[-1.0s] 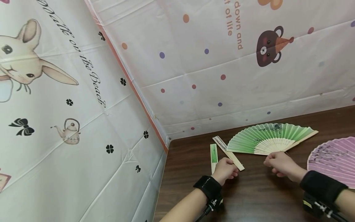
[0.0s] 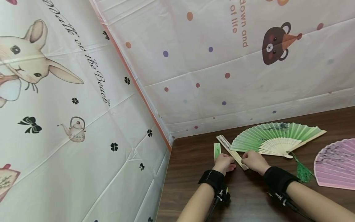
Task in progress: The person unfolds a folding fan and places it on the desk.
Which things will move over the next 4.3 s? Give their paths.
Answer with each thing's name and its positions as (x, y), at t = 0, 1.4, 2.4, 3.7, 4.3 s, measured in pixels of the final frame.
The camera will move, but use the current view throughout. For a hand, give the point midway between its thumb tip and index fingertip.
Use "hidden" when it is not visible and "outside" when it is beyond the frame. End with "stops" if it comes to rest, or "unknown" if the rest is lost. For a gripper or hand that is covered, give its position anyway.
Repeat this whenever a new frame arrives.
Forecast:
grey folding fan with red blossoms: (232, 152) (227, 156) (246, 154) (253, 151) (255, 150)
left hand: (235, 159) (231, 161) (251, 163) (255, 163) (255, 164)
right hand: (246, 164) (238, 171) (262, 175) (272, 175) (274, 174)

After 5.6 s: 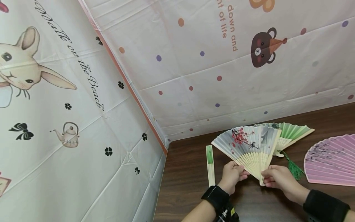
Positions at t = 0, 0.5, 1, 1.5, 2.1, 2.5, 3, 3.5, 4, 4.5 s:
grey folding fan with red blossoms: (252, 150) (253, 149) (253, 150) (252, 149) (253, 149) (254, 148) (255, 147) (257, 147) stops

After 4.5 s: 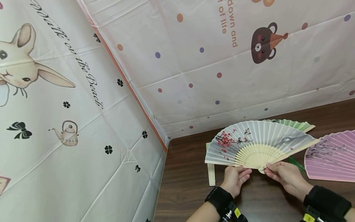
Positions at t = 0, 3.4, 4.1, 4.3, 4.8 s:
grey folding fan with red blossoms: (259, 144) (267, 190) stops
left hand: (247, 167) (219, 197) (214, 171) (212, 167) (209, 163)
right hand: (269, 168) (289, 190) (250, 172) (245, 169) (233, 161)

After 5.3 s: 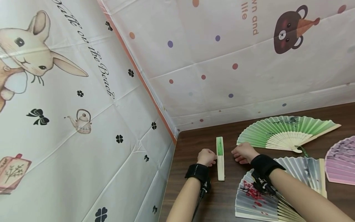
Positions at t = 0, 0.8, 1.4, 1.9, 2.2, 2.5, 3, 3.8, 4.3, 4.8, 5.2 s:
green folding fan without tassel: (220, 158) (223, 159) (224, 160) (228, 163) (233, 163) (239, 164) (246, 165) (248, 163) (250, 162) (251, 160) (252, 158)
left hand: (218, 159) (221, 161) (223, 161) (228, 164) (232, 166) (238, 167) (245, 166) (247, 164) (247, 164) (246, 163) (243, 163)
right hand: (235, 155) (229, 158) (231, 160) (233, 164) (237, 164) (242, 165) (250, 166) (255, 165) (259, 165) (261, 164) (263, 163)

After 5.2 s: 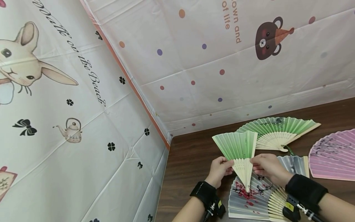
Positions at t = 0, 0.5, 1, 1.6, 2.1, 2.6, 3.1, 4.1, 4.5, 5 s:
green folding fan without tassel: (241, 158) (242, 157) (243, 156) (244, 155) (245, 152) (245, 151) (246, 149) (246, 146) (246, 144) (247, 142)
left hand: (234, 164) (233, 164) (231, 163) (229, 162) (229, 162) (228, 161) stops
right hand: (252, 163) (255, 162) (259, 161) (261, 161) (265, 160) (266, 160) (268, 159) (271, 155) stops

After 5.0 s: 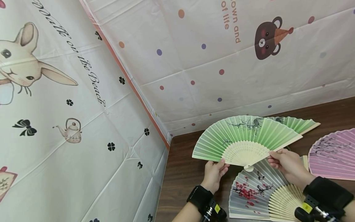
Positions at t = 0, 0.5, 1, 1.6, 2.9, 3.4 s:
green folding fan without tassel: (246, 142) (246, 140) (247, 140) (235, 141) (205, 169) (206, 173)
left hand: (226, 160) (225, 159) (226, 160) (215, 161) (188, 193) (189, 201)
right hand: (272, 154) (272, 153) (273, 153) (259, 151) (230, 169) (233, 171)

